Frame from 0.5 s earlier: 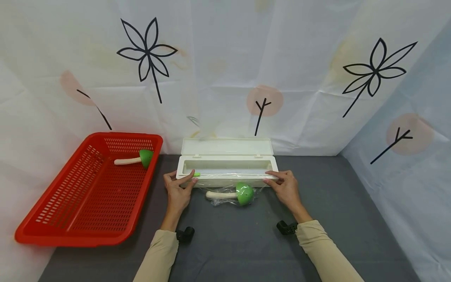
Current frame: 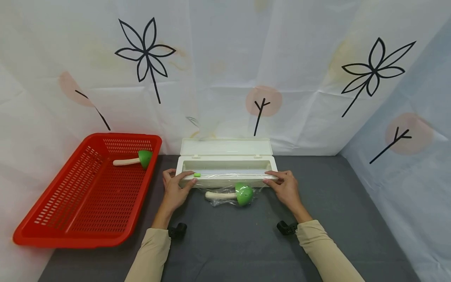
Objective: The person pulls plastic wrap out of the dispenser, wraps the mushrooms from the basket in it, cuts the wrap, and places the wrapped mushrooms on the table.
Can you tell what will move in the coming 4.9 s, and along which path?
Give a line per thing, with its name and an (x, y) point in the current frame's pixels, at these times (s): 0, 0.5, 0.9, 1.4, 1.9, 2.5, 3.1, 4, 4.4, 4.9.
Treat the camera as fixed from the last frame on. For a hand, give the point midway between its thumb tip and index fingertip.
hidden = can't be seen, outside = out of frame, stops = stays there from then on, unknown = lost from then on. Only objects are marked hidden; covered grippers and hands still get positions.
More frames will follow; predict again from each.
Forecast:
small green cutter slider: (197, 175) (197, 175) (197, 175) (197, 175) (197, 175) (197, 174) (197, 175) (201, 175) (210, 174) (213, 174)
right hand: (265, 178) (265, 178) (265, 178) (250, 173) (212, 177) (196, 176) (196, 176) (200, 176) (209, 176) (212, 176)

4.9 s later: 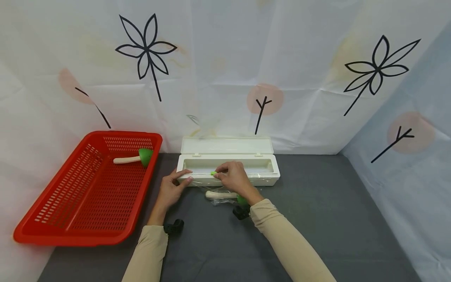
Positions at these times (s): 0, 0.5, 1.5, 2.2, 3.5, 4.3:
small green cutter slider: (214, 173) (226, 173) (231, 173) (244, 173) (254, 173) (256, 174)
right hand: (213, 175) (226, 175) (232, 175) (245, 174) (255, 174) (254, 174)

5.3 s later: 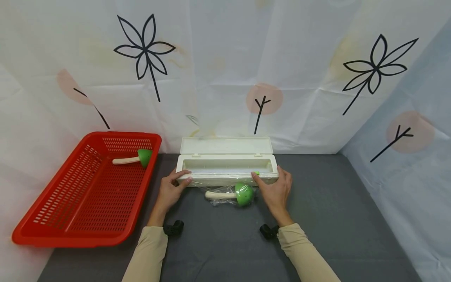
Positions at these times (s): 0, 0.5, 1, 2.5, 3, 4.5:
small green cutter slider: (256, 173) (267, 174) (275, 173) stops
left hand: (190, 176) (189, 177) (190, 176) (203, 194) (210, 195) (220, 192)
right hand: (264, 171) (270, 171) (274, 170) (246, 194) (246, 195) (245, 189)

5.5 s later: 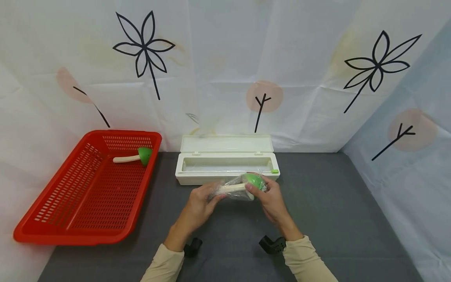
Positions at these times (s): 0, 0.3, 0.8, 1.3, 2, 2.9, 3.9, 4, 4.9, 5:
green-capped toy mushroom in plastic wrap: (242, 186) (242, 187) (241, 188) (240, 192) (243, 193) (241, 194) (238, 192) (237, 190) (246, 197) (246, 200)
left hand: (226, 192) (225, 191) (226, 192) (230, 196) (232, 199) (235, 203) (227, 200) (227, 200) (243, 219) (238, 212)

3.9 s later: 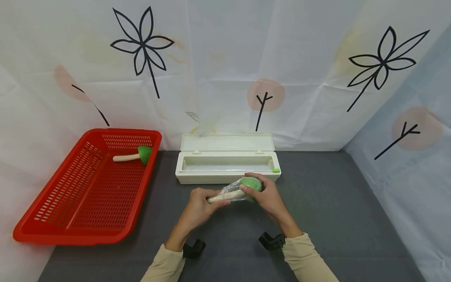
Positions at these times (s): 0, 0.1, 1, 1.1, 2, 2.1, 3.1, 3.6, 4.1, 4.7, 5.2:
green-capped toy mushroom in plastic wrap: (239, 192) (238, 190) (246, 197) (247, 199) (262, 212) (264, 212) (265, 213) (264, 215) (261, 213) stops
left hand: (228, 200) (228, 200) (244, 219) (239, 212) (205, 207) (205, 207) (139, 195) stops
right hand: (242, 182) (242, 182) (247, 182) (249, 183) (259, 194) (260, 195) (261, 196) (256, 197) (268, 220) (262, 233) (264, 235)

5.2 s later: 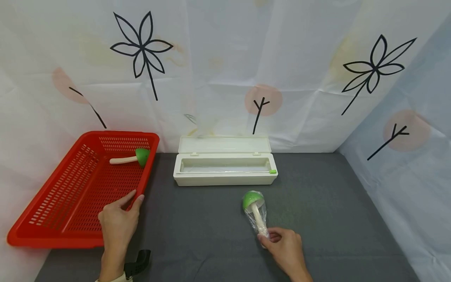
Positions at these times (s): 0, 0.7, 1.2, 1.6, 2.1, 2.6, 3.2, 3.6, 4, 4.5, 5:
green-capped toy mushroom in plastic wrap: (257, 214) (324, 193) (343, 176) stops
left hand: (136, 194) (136, 194) (135, 194) (135, 194) (135, 194) (136, 193) (138, 187) (178, 173) (192, 168) (191, 166) (189, 165)
right hand: (261, 235) (330, 212) (351, 193) (349, 193) (354, 191) (355, 190) (302, 180) (271, 173) (258, 171) (256, 173) (260, 171)

